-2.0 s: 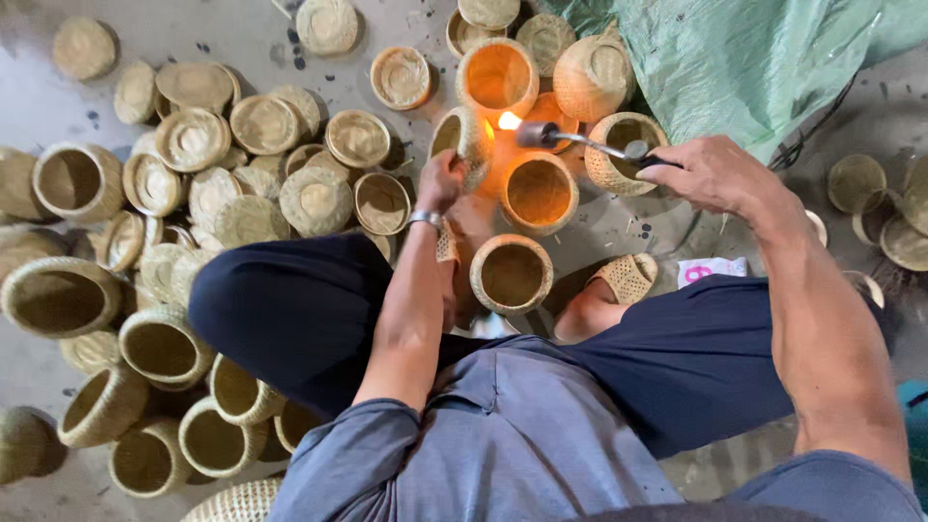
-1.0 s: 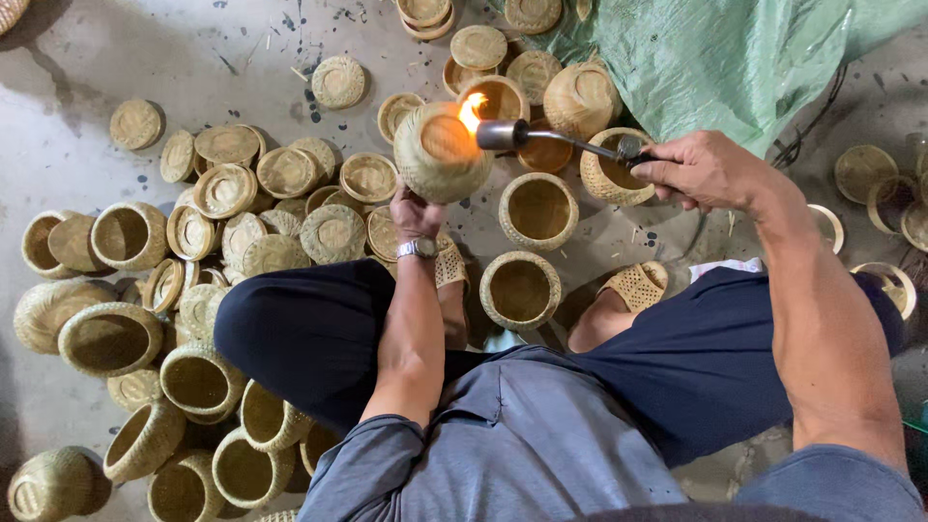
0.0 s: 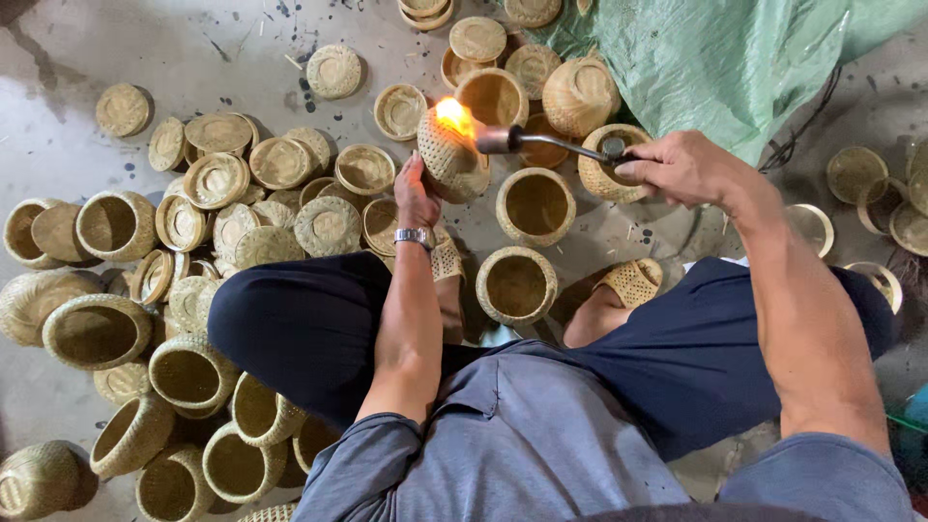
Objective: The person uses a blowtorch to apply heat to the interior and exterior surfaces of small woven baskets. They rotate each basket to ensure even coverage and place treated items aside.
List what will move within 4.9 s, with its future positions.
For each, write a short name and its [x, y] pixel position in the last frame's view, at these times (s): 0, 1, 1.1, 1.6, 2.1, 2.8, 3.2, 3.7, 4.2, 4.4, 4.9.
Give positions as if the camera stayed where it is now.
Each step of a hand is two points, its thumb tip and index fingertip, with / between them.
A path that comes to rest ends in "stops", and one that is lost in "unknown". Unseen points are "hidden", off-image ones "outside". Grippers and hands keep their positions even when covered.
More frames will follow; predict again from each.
blowtorch: [571, 146] [594, 153] [580, 170] [654, 69] [704, 73] [536, 106] [514, 151] [490, 151] [474, 141] [493, 128] [549, 75]
small round woven basket: [454, 152] [438, 145] [436, 146] [179, 197] [145, 254] stops
small round woven basket: [490, 100] [490, 100] [490, 100] [490, 100] [490, 100] [490, 100] [490, 100] [490, 100] [490, 100] [442, 127] [456, 144]
left hand: [415, 152]/[426, 144] [397, 164]/[410, 146] [399, 161]/[410, 145] [362, 160]/[358, 151] [497, 159]/[499, 118] [460, 212]/[431, 200] [459, 208]/[431, 201] [459, 214]/[434, 207] [458, 214]/[434, 207] [457, 214]/[433, 206] [465, 182]/[450, 160]
right hand: [625, 171]/[625, 170] [643, 174]/[641, 181] [634, 184]/[626, 183] [703, 114]/[707, 122] [752, 116]/[765, 114] [561, 127]/[575, 128] [541, 156]/[563, 153] [516, 154]/[531, 148] [502, 152]/[528, 148] [510, 146]/[533, 141] [593, 102]/[616, 112]

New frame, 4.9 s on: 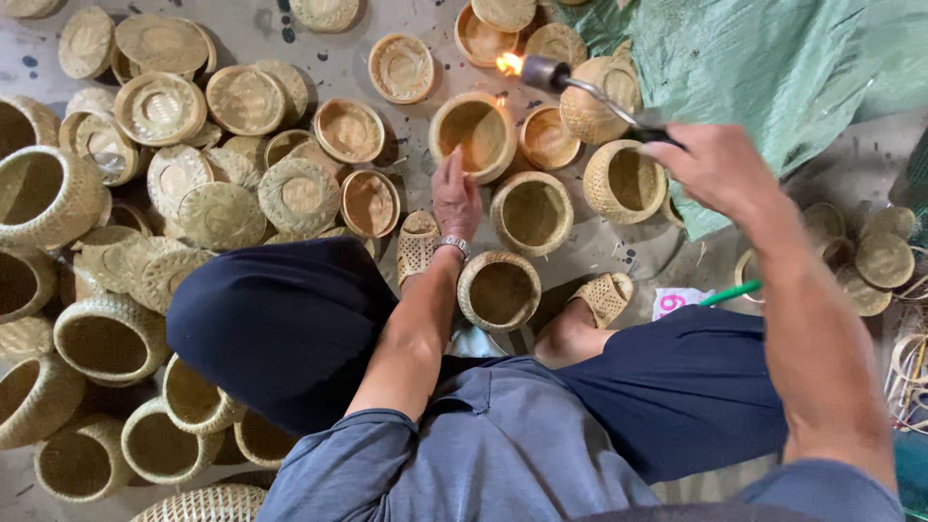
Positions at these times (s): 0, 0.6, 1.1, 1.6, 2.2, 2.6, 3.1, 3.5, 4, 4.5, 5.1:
blowtorch: [606, 101] [640, 153] [665, 147] [634, 155] [635, 154] [699, 122] [584, 128] [633, 100] [657, 65] [674, 41] [712, 103]
small round woven basket: [473, 136] [472, 141] [466, 111] [458, 93] [482, 123] [369, 89] [362, 65] [423, 77] [112, 95] [43, 190] [43, 190]
small round woven basket: [531, 213] [531, 213] [531, 213] [531, 213] [531, 213] [531, 213] [531, 213] [531, 213] [531, 213] [531, 213] [552, 175]
small round woven basket: [499, 291] [499, 291] [499, 291] [499, 291] [499, 291] [499, 291] [499, 291] [499, 291] [499, 291] [499, 291] [503, 240]
left hand: [469, 176]/[459, 149] [469, 142]/[470, 143] [420, 116]/[439, 105] [416, 106]/[437, 91] [468, 114]/[477, 111] [346, 81]/[349, 72] [302, 98]/[319, 73] [367, 88]/[386, 65] [142, 92]/[123, 73] [519, 204]/[524, 165] [465, 222]/[461, 218]
right hand: [648, 147]/[663, 160] [691, 194]/[684, 196] [711, 191]/[699, 202] [695, 204]/[680, 191] [697, 195]/[682, 189] [740, 170]/[740, 174] [659, 175]/[643, 163] [693, 152]/[679, 166] unknown

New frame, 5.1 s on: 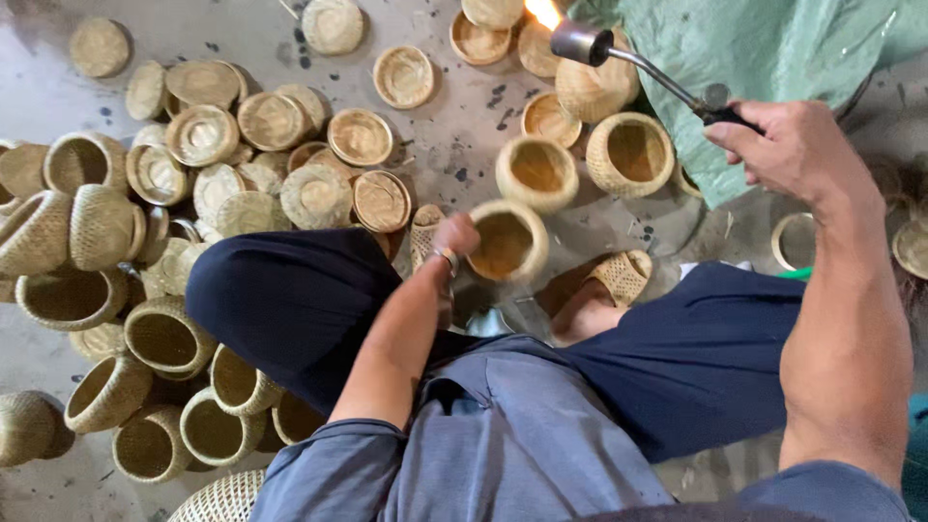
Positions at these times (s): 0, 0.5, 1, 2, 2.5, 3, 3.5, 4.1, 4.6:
blowtorch: [664, 81] [555, 141] [542, 139] [505, 133] [531, 124] [506, 125] [476, 131] [561, 125] [534, 132]
small round woven basket: [536, 173] [443, 141] [443, 141] [443, 141] [443, 141] [443, 141] [443, 141] [450, 133] [491, 128]
small round woven basket: [505, 242] [442, 168] [381, 154] [381, 152] [382, 154] [498, 221] [527, 234] [529, 242] [529, 242]
left hand: [470, 229]/[467, 226] [428, 197]/[421, 202] [396, 186]/[382, 199] [386, 179]/[367, 197] [385, 181]/[367, 196] [467, 225]/[459, 224] [500, 216]/[502, 202] [468, 189]/[469, 183] [473, 191]/[474, 184]
right hand: [714, 133]/[721, 135] [606, 166]/[603, 157] [580, 169]/[592, 167] [526, 158]/[549, 151] [551, 149]/[567, 146] [538, 146]/[559, 145] [505, 156]/[526, 153] [600, 151]/[608, 153] [581, 162]/[588, 154]

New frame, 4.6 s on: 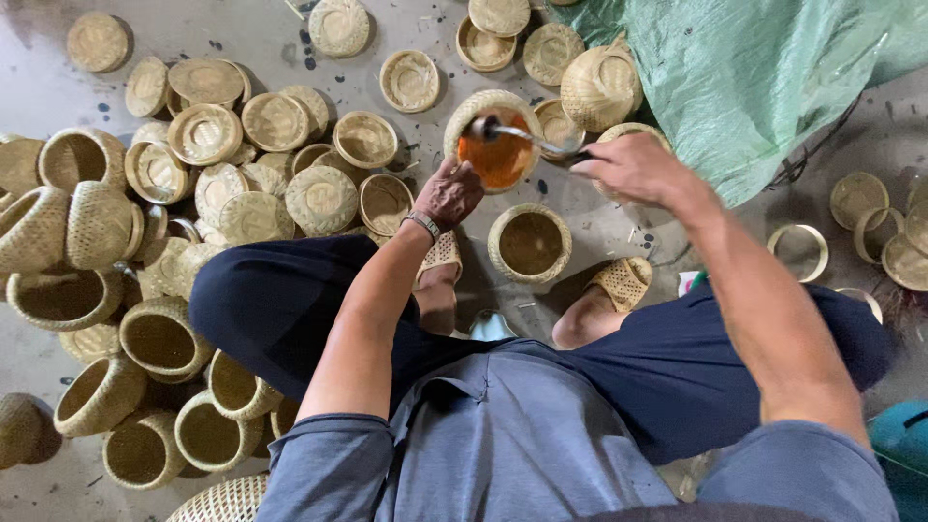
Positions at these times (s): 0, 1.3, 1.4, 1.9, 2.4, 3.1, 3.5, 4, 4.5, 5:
blowtorch: [534, 141] [604, 131] [605, 138] [578, 121] [584, 124] [629, 95] [644, 115] [622, 126] [598, 135] [627, 130]
small round woven basket: [493, 139] [427, 92] [428, 91] [451, 116] [454, 128] [98, 249] [91, 286] stops
small round woven basket: [529, 244] [529, 244] [529, 244] [529, 244] [529, 244] [529, 244] [508, 211] [470, 137] [464, 126] [447, 131]
left hand: [472, 199]/[473, 191] [374, 115]/[393, 99] [374, 110]/[391, 95] [414, 114]/[423, 101] [414, 116]/[426, 109] [473, 193]/[478, 186] [496, 239]/[500, 237] [417, 138]/[438, 128] [424, 133]/[435, 123] [393, 138]/[411, 126]
right hand: [582, 170]/[587, 162] [671, 169]/[666, 187] [667, 171]/[664, 187] [640, 166]/[631, 166] [644, 160]/[634, 160] [681, 137]/[681, 139] [691, 154]/[690, 163] [676, 162]/[665, 169] [653, 170]/[654, 190] [681, 160]/[674, 177]

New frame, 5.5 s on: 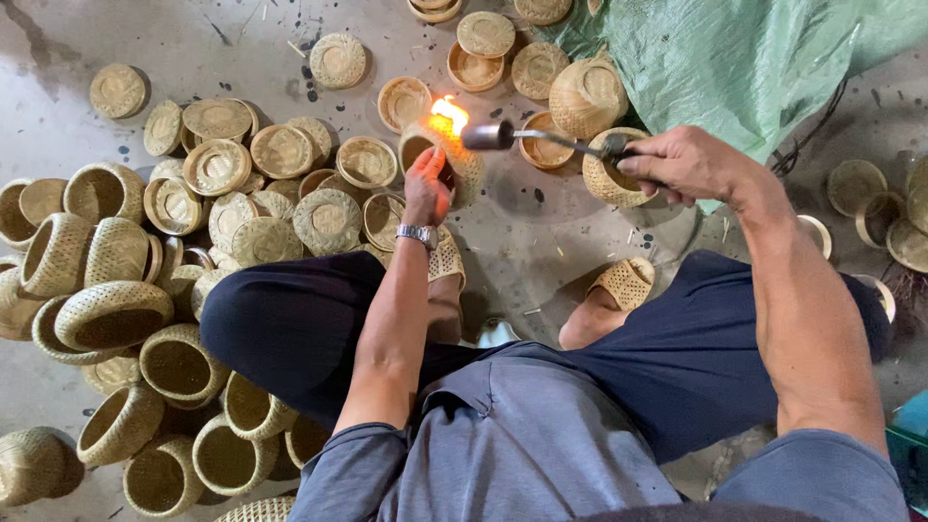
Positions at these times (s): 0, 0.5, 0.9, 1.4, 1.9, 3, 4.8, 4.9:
blowtorch: [568, 142] [590, 138] [587, 161] [553, 196] [554, 188] [574, 55] [796, 53] [788, 43]
small round woven basket: [441, 162] [452, 153] [500, 188] [504, 193] [504, 193] [384, 146] [96, 384] [96, 384]
left hand: [435, 148]/[444, 144] [413, 145]/[423, 136] [488, 222]/[492, 205] [459, 218]/[460, 224] [467, 215]/[464, 208] [405, 157]/[402, 153] [553, 146]/[575, 120] [600, 172]/[636, 160]
right hand: [629, 168]/[624, 177] [647, 164]/[641, 171] [631, 181]/[634, 191] [581, 215]/[599, 208] [582, 207]/[602, 199] [583, 121]/[603, 126] [784, 73]/[810, 65] [789, 80]/[815, 67]

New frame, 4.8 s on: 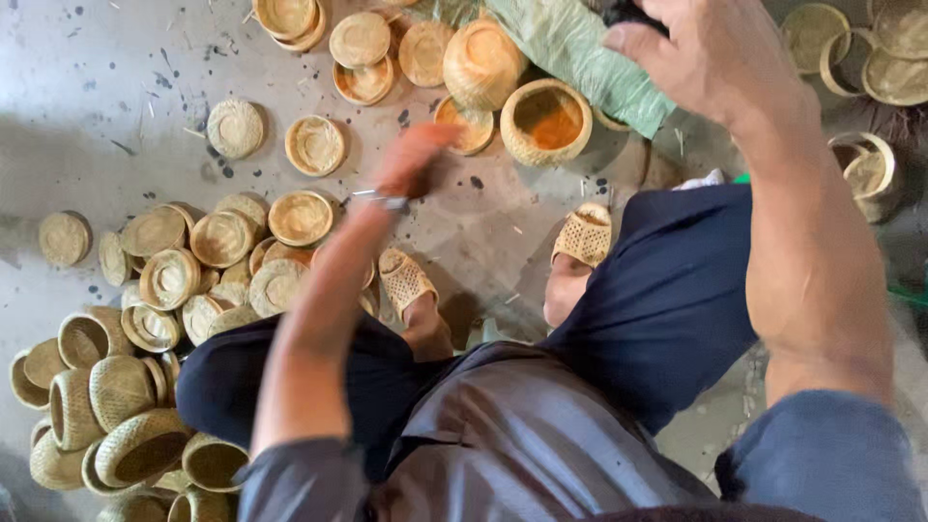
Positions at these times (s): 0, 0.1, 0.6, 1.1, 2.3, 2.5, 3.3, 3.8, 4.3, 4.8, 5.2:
blowtorch: [621, 12] [606, 6] [555, 56] [458, 183] [442, 201] [448, 187] [509, 156] [527, 121] [486, 161] [523, 142] [496, 155]
small round woven basket: [545, 123] [545, 123] [455, 185] [414, 196] [414, 196] [414, 196] [417, 201] [407, 190] [392, 175] [384, 173] [381, 173]
left hand: [454, 155]/[464, 123] [517, 159]/[547, 135] [446, 222]/[449, 215] [375, 223]/[347, 223] [367, 221]/[346, 220] [370, 221]/[349, 220] [441, 230]/[445, 223] [371, 205]/[386, 186] [356, 192]/[368, 174] [347, 197]/[359, 180] [350, 190]/[360, 171]
right hand: [615, 38]/[642, 18] [620, 46]/[646, 20] [609, 104]/[622, 73] [489, 198]/[508, 186] [470, 204]/[488, 189] [483, 188]/[512, 186] [548, 168]/[573, 172] [582, 127]/[597, 147] [554, 165]/[559, 173] [581, 152]/[589, 164] [554, 167]/[559, 172]

